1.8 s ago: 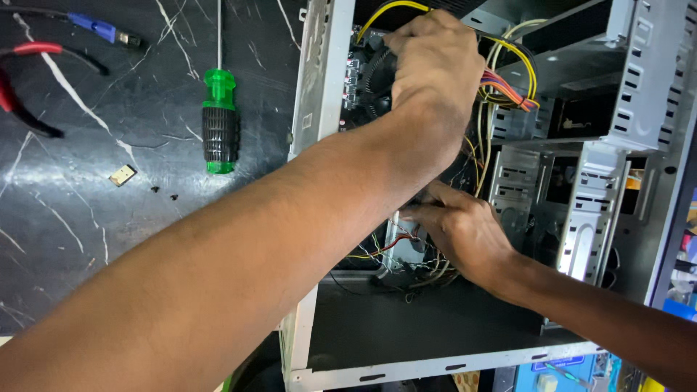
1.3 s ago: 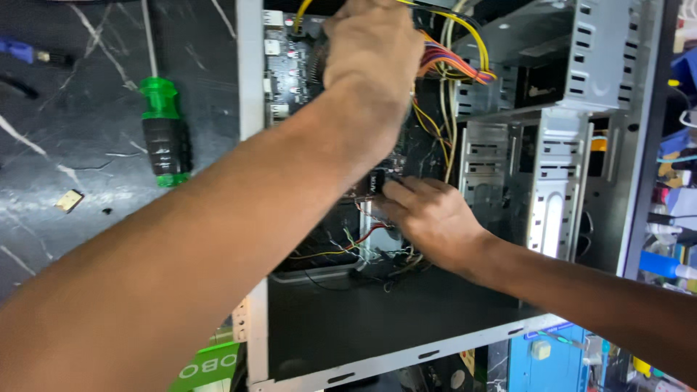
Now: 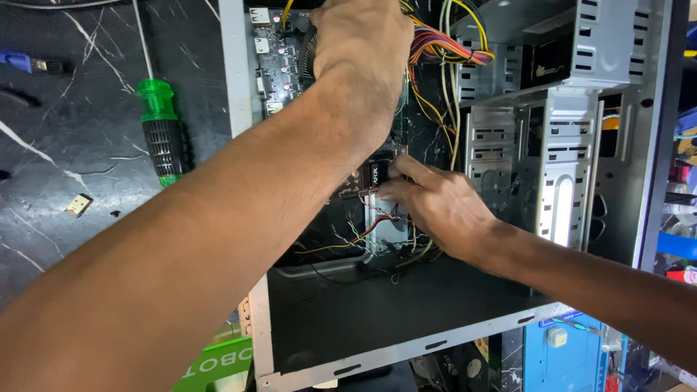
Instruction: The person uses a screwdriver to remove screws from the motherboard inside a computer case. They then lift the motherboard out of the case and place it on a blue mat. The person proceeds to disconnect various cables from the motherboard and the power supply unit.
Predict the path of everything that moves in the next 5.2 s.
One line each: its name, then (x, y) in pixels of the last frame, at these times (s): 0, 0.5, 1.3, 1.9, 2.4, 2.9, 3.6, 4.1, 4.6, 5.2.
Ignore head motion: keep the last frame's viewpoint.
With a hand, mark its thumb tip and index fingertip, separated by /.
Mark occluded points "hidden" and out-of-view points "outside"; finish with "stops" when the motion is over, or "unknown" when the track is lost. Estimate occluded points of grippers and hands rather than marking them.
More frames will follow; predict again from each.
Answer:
black motherboard with CPU fan: (305, 83) (317, 84) (324, 88) (324, 89) (323, 88) (318, 83) (320, 86) stops
left hand: (330, 46)/(357, 48) (356, 56)/(372, 20) (355, 42)/(363, 7) (357, 34)/(365, 13) (366, 29)/(369, 6) (359, 47)/(371, 22) (353, 53)/(372, 29) (366, 52)/(379, 29) (362, 44)/(368, 16) (357, 42)/(365, 18)
right hand: (410, 194)/(380, 193) (406, 193)/(377, 190) (387, 200)/(382, 196) (384, 200)/(380, 195) (405, 191)/(389, 197) (411, 193)/(383, 198) (401, 191)/(376, 188) (390, 195)/(376, 192) stops

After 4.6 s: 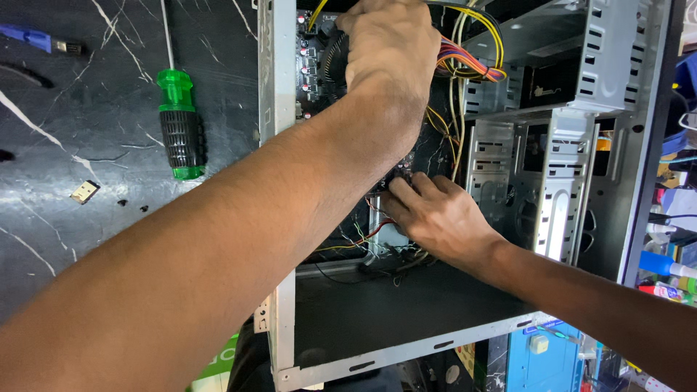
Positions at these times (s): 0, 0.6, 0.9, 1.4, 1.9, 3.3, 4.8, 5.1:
black motherboard with CPU fan: (335, 91) (335, 90) (332, 92) (334, 91) (333, 92) (339, 96) (355, 66) (351, 62)
left hand: (378, 52)/(385, 25) (374, 49)/(382, 27) (377, 46)/(382, 25) (372, 40)/(378, 20) (379, 35)/(378, 20) (399, 37)/(390, 38) outside/(447, 9) (391, 7)/(440, 26)
right hand: (395, 202)/(387, 196) (393, 199)/(390, 198) (387, 205)/(384, 197) (392, 210)/(388, 203) (407, 204)/(404, 204) (422, 202)/(417, 206) (425, 204)/(385, 195) (410, 191)/(391, 200)

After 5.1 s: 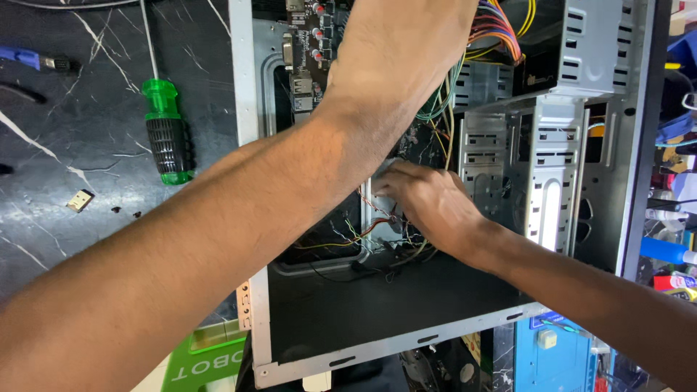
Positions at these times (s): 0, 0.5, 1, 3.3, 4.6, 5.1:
left hand: (358, 9)/(409, 24) (371, 1)/(412, 24) outside/(421, 17) (364, 4)/(415, 8) (351, 11)/(413, 6) outside/(417, 6)
right hand: (397, 190)/(379, 200) (398, 194)/(378, 201) (399, 196)/(377, 202) (383, 192)/(376, 193) (399, 199)/(374, 198) (403, 191)/(380, 197)

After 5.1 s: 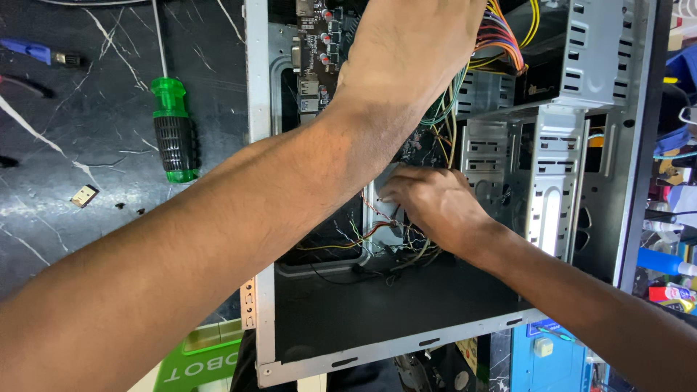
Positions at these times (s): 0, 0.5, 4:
left hand: (379, 8)/(425, 16) (359, 21)/(431, 8) (393, 3)/outside
right hand: (405, 196)/(382, 202) (410, 201)/(386, 206) (391, 199)/(381, 199)

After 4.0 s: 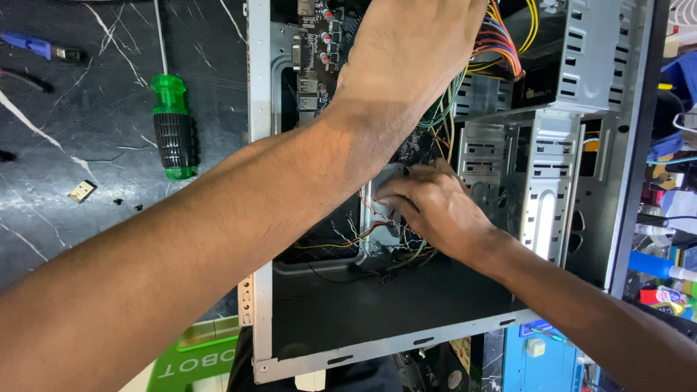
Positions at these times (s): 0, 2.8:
left hand: (393, 5)/outside (364, 25)/outside
right hand: (388, 200)/(378, 199) (373, 208)/(381, 194)

